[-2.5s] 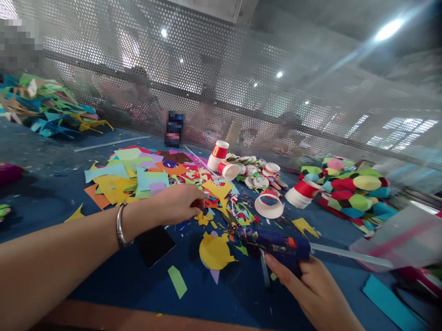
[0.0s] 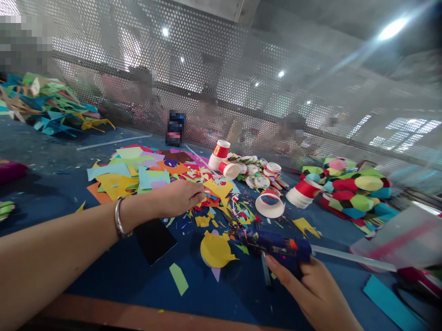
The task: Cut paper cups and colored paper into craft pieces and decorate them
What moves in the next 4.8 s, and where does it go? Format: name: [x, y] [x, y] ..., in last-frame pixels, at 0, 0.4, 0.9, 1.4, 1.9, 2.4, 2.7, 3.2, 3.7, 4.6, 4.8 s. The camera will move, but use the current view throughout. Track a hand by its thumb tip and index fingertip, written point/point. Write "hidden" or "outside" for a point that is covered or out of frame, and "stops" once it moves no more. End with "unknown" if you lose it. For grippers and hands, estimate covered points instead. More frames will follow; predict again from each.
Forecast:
dark blue hot glue gun: [283, 247] [283, 246] [281, 248] [283, 248] [283, 257] [271, 263] [267, 261] [265, 258] [265, 254] [263, 246] [275, 245]
small yellow paper piece: hidden hidden hidden hidden hidden hidden hidden [188, 212] [199, 227] [197, 222] [199, 225]
left hand: [206, 197]/[197, 203] [202, 198]/[191, 202] [193, 208]/[192, 206] [192, 207]/[190, 204] [189, 212]/[194, 209] [192, 229]/[194, 223] [193, 231]/[193, 225] [196, 232]/[198, 224] [201, 239]/[203, 228] [194, 229]/[199, 222] [197, 232]/[200, 226]
right hand: [268, 258]/[276, 281] [268, 259]/[271, 277] [268, 259]/[271, 280] [268, 260]/[272, 278] [268, 270]/[271, 289] [265, 277]/[262, 288] [262, 275]/[261, 291] [262, 271]/[260, 285] [264, 269]/[261, 283] [264, 260]/[262, 272] [266, 256]/[266, 271]

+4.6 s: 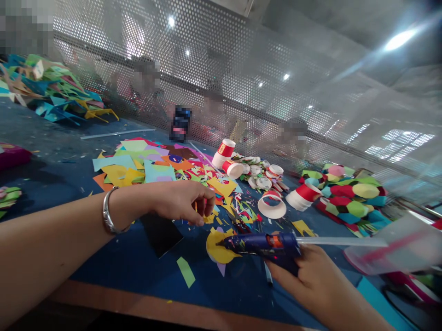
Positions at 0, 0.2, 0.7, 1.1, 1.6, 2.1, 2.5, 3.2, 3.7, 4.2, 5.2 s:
dark blue hot glue gun: [268, 246] [280, 244] [314, 258] [313, 260] [310, 262] [307, 263] [306, 264] [306, 263] [307, 264] [301, 252] [293, 228]
round yellow and white paper turtle craft: [220, 246] [220, 246] [220, 246] [220, 246] [220, 246] [220, 246] [220, 246] [224, 247] [218, 240] [211, 231] [211, 231]
small yellow paper piece: [205, 219] [208, 222] [214, 230] [217, 233] [217, 234] [216, 235] [216, 235] hidden hidden hidden hidden
left hand: [203, 225]/[207, 219] [206, 229]/[209, 223] [217, 241]/[214, 235] [218, 239]/[216, 238] [216, 241]/[218, 241] [215, 253]/[221, 253] [217, 253]/[219, 252] [217, 246]/[219, 246] [204, 225]/[209, 227] [203, 210]/[204, 210] [204, 202]/[209, 195]
right hand: [268, 258]/[266, 269] [271, 255]/[269, 269] [287, 266]/[292, 288] [286, 268]/[279, 272] [284, 271]/[280, 285] [283, 272]/[275, 267] [282, 273]/[274, 277] [282, 273]/[276, 283] [282, 273]/[275, 277] [283, 262]/[294, 287] [289, 231]/[295, 232]

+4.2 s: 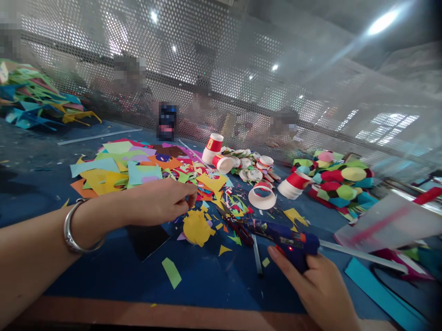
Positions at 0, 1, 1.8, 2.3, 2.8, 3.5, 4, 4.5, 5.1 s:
dark blue hot glue gun: [289, 240] [282, 216] hidden hidden hidden hidden hidden hidden hidden
round yellow and white paper turtle craft: [197, 228] [197, 228] [197, 228] [200, 209] [212, 201] [221, 211] [224, 211] [222, 213] [222, 214]
left hand: [188, 207]/[190, 208] [188, 199]/[195, 191] [193, 255]/[209, 189] [202, 223]/[210, 178] [209, 213]/[223, 173] [223, 227]/[219, 180] [219, 213]/[208, 219] [210, 216]/[202, 218] [211, 219]/[205, 206]
right hand: [272, 251]/[283, 275] [279, 220]/[286, 221] [240, 230]/[240, 228] [219, 216]/[219, 211] [225, 202]/[223, 198] [230, 200]/[236, 204] stops

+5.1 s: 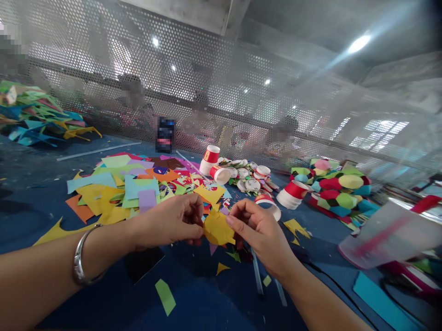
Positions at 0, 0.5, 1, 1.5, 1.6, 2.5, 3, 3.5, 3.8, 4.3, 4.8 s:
round yellow and white paper turtle craft: [218, 229] [218, 230] [215, 239] [218, 248] [219, 247] [216, 241] [213, 232] [214, 221] [213, 216] [214, 215] [215, 223]
left hand: [207, 234]/[201, 220] [215, 232]/[208, 218] [217, 229]/[213, 228] [220, 238]/[216, 236] [221, 239]/[217, 236] [226, 232]/[211, 228] [221, 224]/[208, 222] [217, 214]/[206, 213] [216, 210]/[205, 210] [214, 208]/[205, 209] [210, 227]/[208, 215]
right hand: [226, 216]/[231, 220] [225, 219]/[230, 221] [224, 221]/[227, 216] [220, 224]/[222, 228] [221, 223]/[222, 228] [225, 216]/[225, 222] [223, 221]/[225, 220] [217, 235]/[221, 211] [222, 226]/[225, 208] [224, 220]/[228, 209] [232, 207]/[228, 216]

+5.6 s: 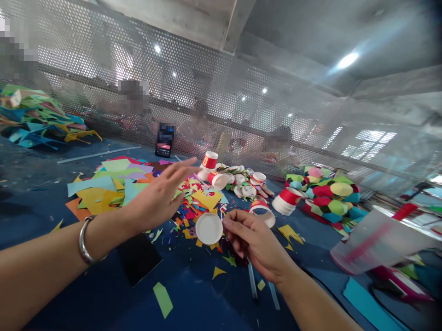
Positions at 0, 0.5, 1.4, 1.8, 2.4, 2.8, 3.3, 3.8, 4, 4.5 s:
round yellow and white paper turtle craft: [209, 228] [212, 226] [196, 259] stops
clear ballpoint pen: [251, 277] [251, 277] [251, 277] [251, 277] [251, 277] [251, 277] [251, 218] [247, 213] [246, 206] [238, 226]
right hand: [224, 218]/[228, 228] [228, 217]/[231, 227] [238, 213]/[239, 222] [241, 229]/[241, 234] [254, 248]/[245, 252] [251, 251]/[239, 250] [246, 222]/[237, 220] [234, 224]/[230, 219] [234, 222]/[230, 218] [225, 238]/[220, 237]

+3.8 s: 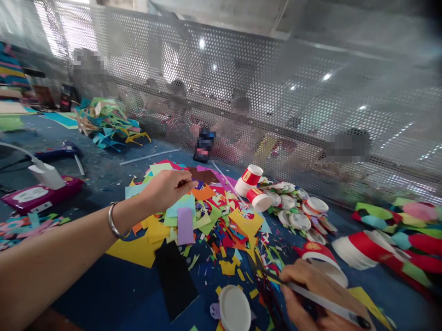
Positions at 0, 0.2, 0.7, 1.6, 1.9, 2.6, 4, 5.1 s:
clear ballpoint pen: [323, 303] [324, 294] [310, 324] [290, 317] [288, 318] [293, 330] [294, 330] [296, 329]
left hand: [193, 184]/[187, 190] [193, 186]/[185, 194] [213, 219]/[215, 224] outside/[239, 284] outside/[238, 289] outside/[236, 289] outside/[236, 290] outside/[235, 289]
right hand: [288, 287]/[283, 280] [290, 288]/[285, 282] [279, 312]/[273, 311] [264, 306]/[255, 304] [264, 306]/[253, 304] [270, 315]/[257, 313] [272, 317]/[259, 316] [274, 314]/[262, 318]

